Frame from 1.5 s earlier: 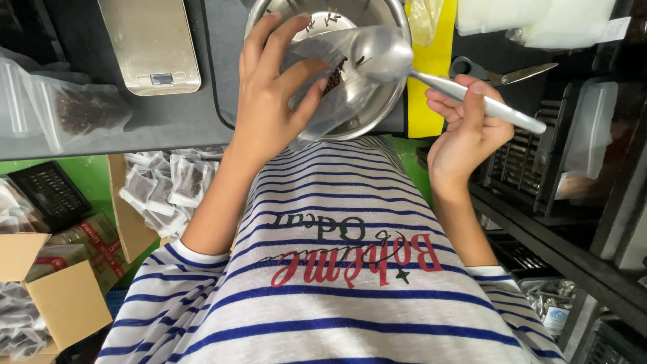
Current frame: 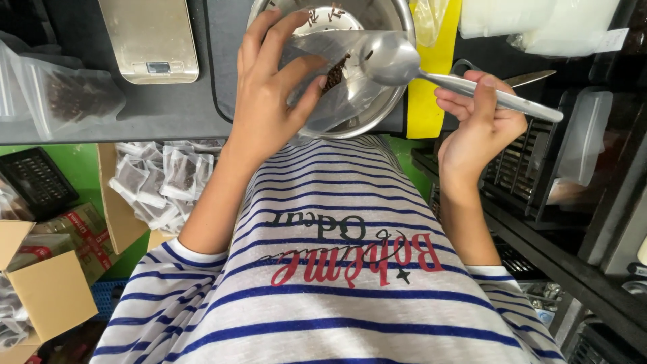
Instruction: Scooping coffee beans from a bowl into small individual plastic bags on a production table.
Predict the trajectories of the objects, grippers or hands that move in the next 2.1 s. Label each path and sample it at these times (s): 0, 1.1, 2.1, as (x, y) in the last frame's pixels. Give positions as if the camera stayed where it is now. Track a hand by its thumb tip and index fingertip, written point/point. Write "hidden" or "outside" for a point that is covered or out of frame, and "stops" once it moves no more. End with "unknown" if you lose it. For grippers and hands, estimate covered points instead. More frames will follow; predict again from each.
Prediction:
metal spoon: (461, 86) (359, 52) (432, 70)
clear plastic bag with dark beans: (334, 75) (311, 72) (328, 75)
left hand: (322, 74)/(322, 68) (282, 79)/(281, 70) (272, 77)/(276, 69)
right hand: (488, 79)/(466, 78) (362, 46)/(355, 51) (449, 56)/(435, 59)

